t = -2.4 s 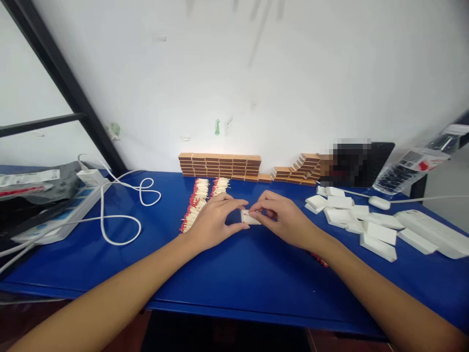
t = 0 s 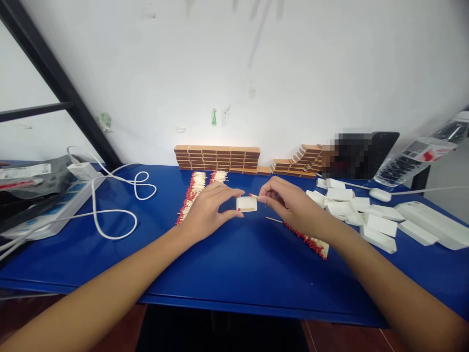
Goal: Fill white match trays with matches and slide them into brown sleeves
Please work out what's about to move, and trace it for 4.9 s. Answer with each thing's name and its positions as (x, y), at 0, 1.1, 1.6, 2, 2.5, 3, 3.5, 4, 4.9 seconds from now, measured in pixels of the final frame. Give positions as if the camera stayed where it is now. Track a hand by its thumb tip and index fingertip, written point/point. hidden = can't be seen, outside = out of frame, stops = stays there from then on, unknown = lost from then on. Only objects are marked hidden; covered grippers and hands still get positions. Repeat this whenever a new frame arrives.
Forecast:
red-tipped match: (273, 219) (273, 219) (279, 210) (249, 212) hidden hidden hidden hidden hidden
red-tipped match: hidden hidden hidden hidden hidden (284, 211) (249, 209) hidden hidden
right hand: (260, 196)/(262, 201) (275, 205)/(284, 210) (278, 210)/(285, 214) (252, 210)/(254, 214) (291, 218)/(295, 214) (282, 215)/(293, 217) (255, 210)/(258, 212) (279, 209)/(285, 208) (276, 214)/(288, 217)

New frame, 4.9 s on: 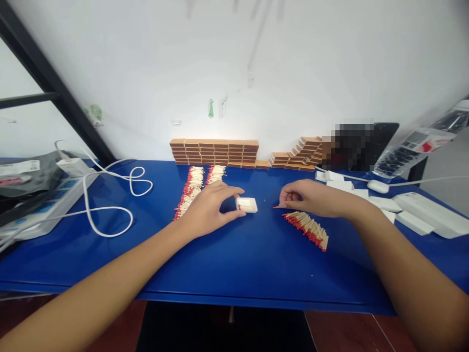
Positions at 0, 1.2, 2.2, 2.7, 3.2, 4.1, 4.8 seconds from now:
red-tipped match: (278, 206) (249, 208) hidden hidden hidden hidden hidden
red-tipped match: hidden hidden hidden (280, 206) (281, 205) (268, 195) hidden
right hand: (275, 208)/(288, 211) (257, 207)/(261, 211) (289, 219)/(299, 218) (279, 209)/(291, 212) (282, 208)/(290, 211) (267, 199)/(275, 204) (278, 197)/(282, 199)

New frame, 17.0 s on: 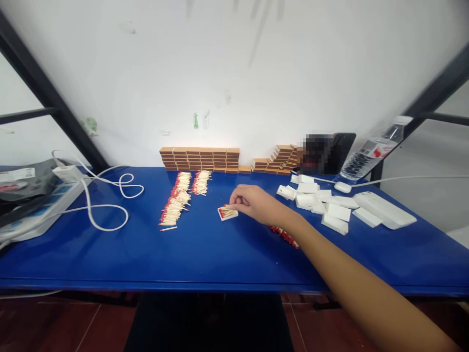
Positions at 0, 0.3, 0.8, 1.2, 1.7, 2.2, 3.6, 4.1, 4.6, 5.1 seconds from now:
red-tipped match: hidden hidden hidden hidden (265, 203) (249, 214) (249, 214) (247, 210) (248, 209) (235, 202)
right hand: (232, 206)/(234, 209) (248, 195)/(250, 198) (280, 232)/(275, 220) (274, 223)/(275, 219) (263, 211)/(267, 213) (249, 203)/(250, 204) (251, 214)/(251, 211) (250, 214)/(256, 214) (246, 212)/(252, 211) (236, 202)/(240, 203)

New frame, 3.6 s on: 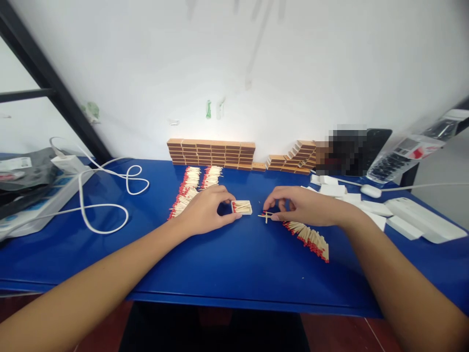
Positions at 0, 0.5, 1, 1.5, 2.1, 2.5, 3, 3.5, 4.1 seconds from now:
red-tipped match: (266, 217) (263, 212) (265, 211) (251, 203) (244, 206) (243, 207) hidden hidden hidden
right hand: (269, 217)/(267, 213) (267, 217)/(273, 217) (264, 216)/(268, 213) (253, 203)/(256, 205) (248, 206)/(250, 209) (248, 205)/(247, 207) (244, 206)/(244, 206) (250, 205)/(252, 209) (253, 208)/(247, 211)

